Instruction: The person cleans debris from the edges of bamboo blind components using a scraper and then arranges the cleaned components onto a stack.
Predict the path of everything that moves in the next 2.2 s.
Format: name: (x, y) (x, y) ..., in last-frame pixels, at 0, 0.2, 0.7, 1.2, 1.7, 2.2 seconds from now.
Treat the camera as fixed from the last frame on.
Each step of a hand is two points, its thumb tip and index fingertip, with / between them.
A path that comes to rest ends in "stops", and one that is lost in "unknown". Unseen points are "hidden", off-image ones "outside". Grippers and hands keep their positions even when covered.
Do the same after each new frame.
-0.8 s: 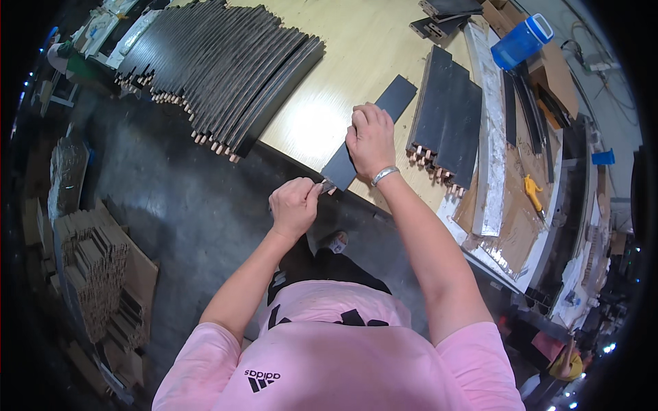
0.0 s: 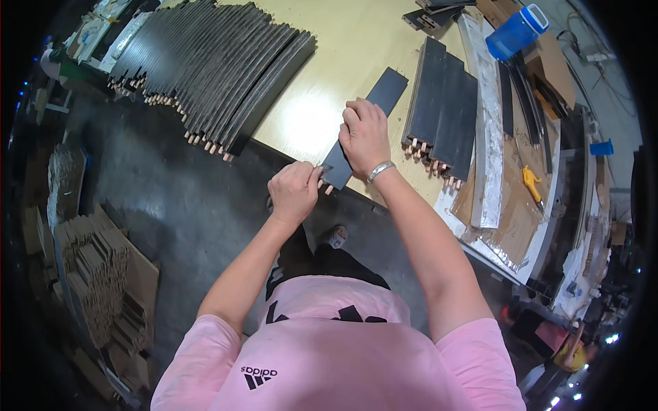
small metal scraper: (323, 171) (324, 177) (321, 196) (321, 178) (318, 186) (318, 190)
left hand: (317, 175)/(308, 183) (319, 176)/(310, 186) (317, 193)/(308, 204) (318, 179)/(307, 189) (313, 184)/(304, 192) (316, 186)/(303, 195)

